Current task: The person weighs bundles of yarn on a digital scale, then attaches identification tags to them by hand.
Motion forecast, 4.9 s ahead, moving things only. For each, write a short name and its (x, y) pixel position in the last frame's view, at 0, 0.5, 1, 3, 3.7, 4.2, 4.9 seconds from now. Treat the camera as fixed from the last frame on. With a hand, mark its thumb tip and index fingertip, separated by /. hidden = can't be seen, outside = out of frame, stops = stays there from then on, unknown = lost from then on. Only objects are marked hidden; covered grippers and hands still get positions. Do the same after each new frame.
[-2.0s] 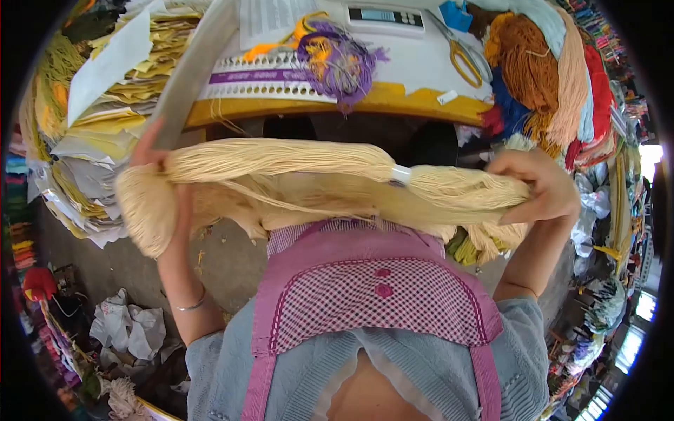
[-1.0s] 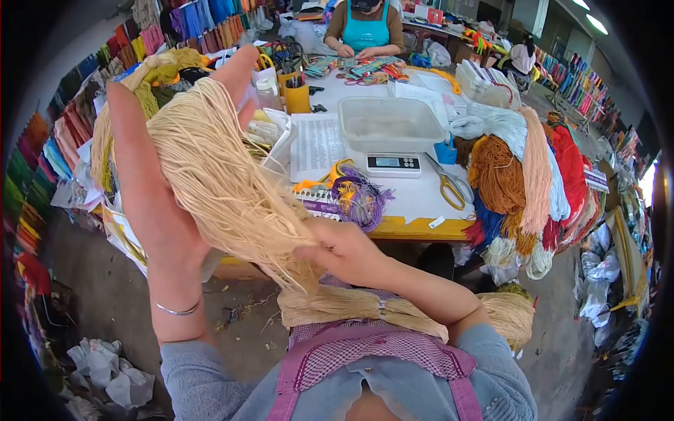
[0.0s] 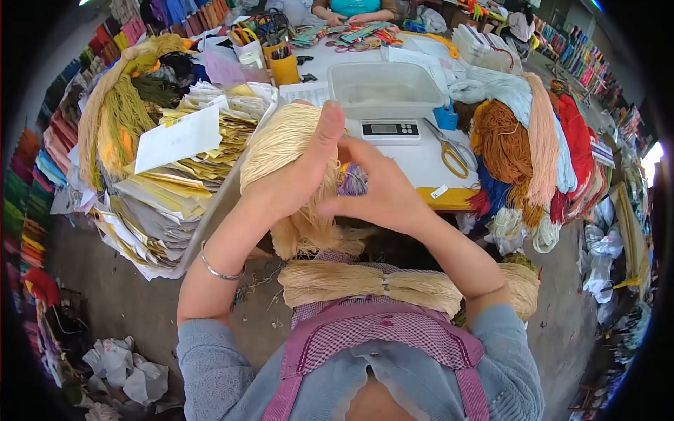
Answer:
cream yarn skein: (300, 174) (341, 167) (342, 183) hidden (384, 91) stops
small cream yarn bundle: (282, 153) (303, 191) (314, 168) hidden (238, 269) (331, 214) (310, 192)
left hand: (327, 106)/(333, 129) (301, 105)/(346, 140) (337, 173)/(333, 162) unknown
right hand: (330, 207)/(337, 143) (356, 157)/(345, 155) (354, 171)/(347, 165) unknown

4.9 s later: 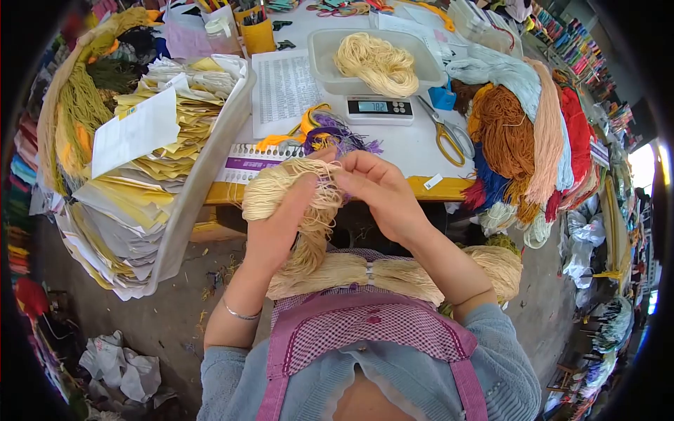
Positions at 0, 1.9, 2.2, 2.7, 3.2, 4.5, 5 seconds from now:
cream yarn skein: (376, 63) (376, 63) (376, 63) (376, 63) (376, 63) (372, 61) (393, 19)
small cream yarn bundle: (290, 200) (232, 332) (226, 276) (293, 197) (292, 190) (220, 312) (238, 327)
left hand: (312, 178)/(326, 155) (202, 299)/(207, 306) (206, 286)/(209, 294) (326, 194)/(338, 176) (316, 185)/(333, 171) (185, 335)/(189, 336) (202, 290)/(206, 297)
right hand: (340, 180)/(332, 171) outside (403, 97)/(407, 61) (326, 226)/(328, 202) (341, 191)/(336, 194) (397, 94)/(395, 76) outside

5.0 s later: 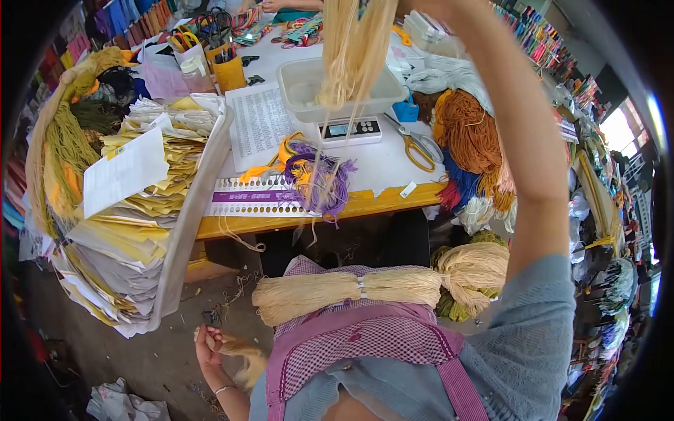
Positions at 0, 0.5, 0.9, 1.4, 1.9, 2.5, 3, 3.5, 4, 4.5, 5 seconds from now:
cream yarn skein: (353, 47) (444, 158) (343, 266) (338, 268) (328, 253) (335, 240) (331, 267) (329, 264) (325, 271) (330, 279) (327, 279)
small cream yarn bundle: (242, 358) (220, 328) (253, 278) (295, 243) (300, 237) (310, 230) (312, 233) (305, 221) (310, 220) (320, 232) (307, 240)
small white number tag: (409, 189) (409, 190) (409, 190) (409, 190) (428, 180) (345, 214) (354, 238) (347, 228) (354, 226) (356, 258) (355, 236)
left hand: (202, 326)/(207, 332) (209, 372)/(200, 303) (336, 279)/(278, 168) (341, 250)/(342, 218) (344, 243)/(336, 202) (352, 226)/(334, 182) (357, 250)/(353, 204) (348, 242)/(348, 200) (352, 233)/(351, 209) (361, 245)/(355, 236) (356, 251)/(360, 249)
right hand: outside outside (349, 251)/(365, 245) (421, 190)/(421, 186) (419, 182)/(425, 180) (363, 225)/(356, 227) (356, 239)/(356, 230) (362, 239)/(361, 223) (362, 250)/(360, 235) (363, 249)/(362, 257) (364, 244)/(359, 247)

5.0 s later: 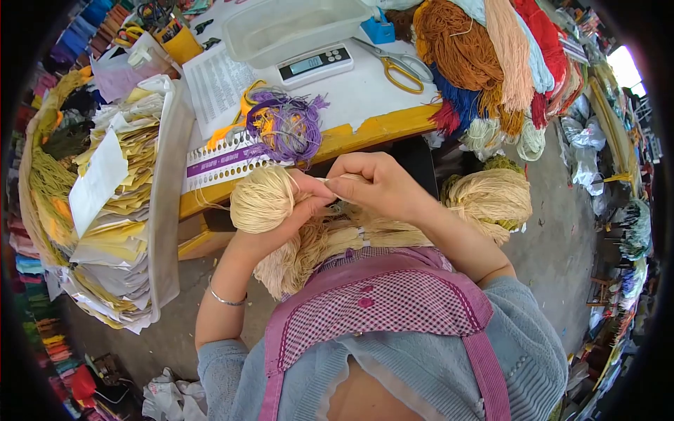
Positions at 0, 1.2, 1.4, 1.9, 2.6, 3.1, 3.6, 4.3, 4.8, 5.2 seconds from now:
cream yarn skein: (303, 237) (325, 203) (317, 202) (301, 201) (293, 204) (279, 188) (297, 192) (300, 191) (313, 187) (306, 190)
small cream yarn bundle: (263, 200) (254, 191) (249, 192) (238, 195) (227, 202) (226, 195) (242, 200) (259, 213) (265, 225) (257, 212)
small white number tag: (325, 182) hidden hidden hidden hidden hidden hidden (306, 170) (310, 178) (313, 179)
left hand: (324, 202)/(328, 199) (301, 189)/(296, 185) (294, 194)/(287, 188) (279, 194)/(277, 191) (268, 195)/(263, 192) (262, 168)/(263, 166) (283, 173)/(285, 168) (309, 186)/(302, 175) (322, 194)/(324, 186) (305, 193)/(297, 171)
right hand: (332, 192)/(330, 196) (371, 70)/(369, 68) (397, 22)/(395, 22) (378, 26)/(384, 29) (387, 33)/(387, 34) (321, 142)/(320, 141) (301, 173)/(300, 166) (312, 168)/(313, 162) (315, 175)/(323, 154) (317, 187)/(311, 171)

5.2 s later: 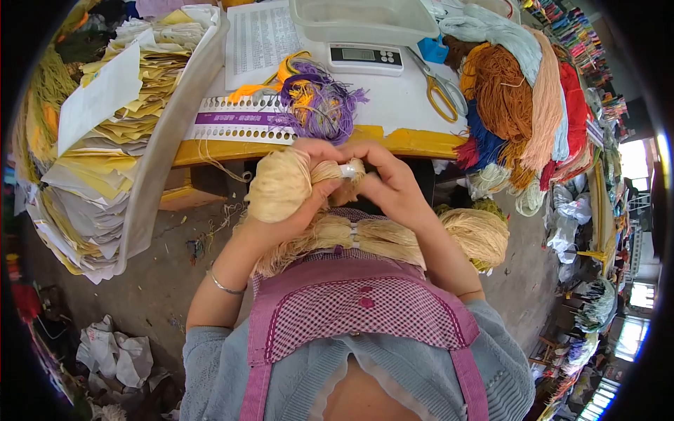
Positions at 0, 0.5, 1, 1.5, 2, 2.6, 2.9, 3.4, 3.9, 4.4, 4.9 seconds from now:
cream yarn skein: (351, 235) (351, 235) (351, 235) (333, 220) (414, 237) (578, 236) (538, 239) (489, 241) (478, 238) (505, 257) (505, 257)
cream yarn skein: (339, 179) (365, 201) (335, 242) (317, 229) (407, 250) (577, 235) (539, 239) (491, 240) (479, 238) (505, 257) (505, 257)
small cream yarn bundle: (280, 185) (143, 199) (206, 214) (183, 218) (209, 193) (211, 217) (220, 221) (226, 223) (259, 211) (385, 248) (317, 247)
small white number tag: (350, 171) (414, 213) (366, 242) hidden hidden hidden hidden hidden hidden hidden hidden
left hand: (338, 181)/(339, 157) (193, 179)/(185, 138) (260, 222)/(248, 170) (170, 188)/(176, 178) (223, 172)/(230, 165) (186, 192)/(196, 204) (214, 203)/(216, 225) (236, 203)/(237, 228) (255, 172)/(282, 198) (430, 181)/(457, 271) (362, 313)/(370, 301)
right hand: (350, 179)/(346, 161) (504, 241)/(504, 216) (363, 246)/(363, 223) (351, 217)/(348, 211) (509, 269)/(527, 228) (634, 228)/(639, 222) (540, 258)/(551, 254) (452, 260)/(470, 252) (438, 248)/(454, 236) (409, 256)/(412, 165) (325, 231)/(315, 215)

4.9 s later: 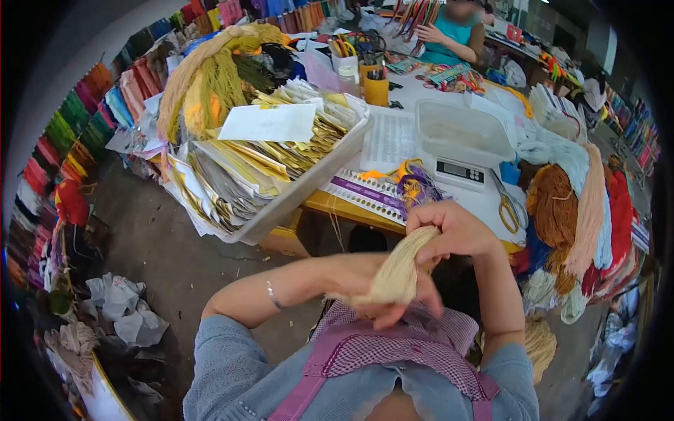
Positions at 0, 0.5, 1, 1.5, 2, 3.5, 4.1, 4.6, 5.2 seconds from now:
small cream yarn bundle: (400, 268) (392, 211) (420, 226) (422, 215) (325, 185) (217, 70) (217, 70) hidden hidden
loose cream yarn strand: (336, 223) (336, 223) (336, 223) (336, 223) (336, 223) (336, 223) (420, 268) (408, 259) (396, 248)
left hand: (418, 300)/(421, 312) (414, 215)/(413, 173) (420, 232)/(412, 228) (428, 185)/(432, 189) (335, 167)/(366, 150) (281, 126)/(279, 131) (376, 243)/(374, 243) (335, 213)/(340, 205) (361, 208)/(370, 215)
right hand: (412, 250)/(406, 247) (451, 203)/(400, 190) (426, 233)/(420, 224) (417, 259)/(419, 213) (430, 184)/(417, 191) (434, 239)/(431, 228) (455, 261)/(455, 261) (462, 186)/(464, 191) (401, 199)/(404, 202)

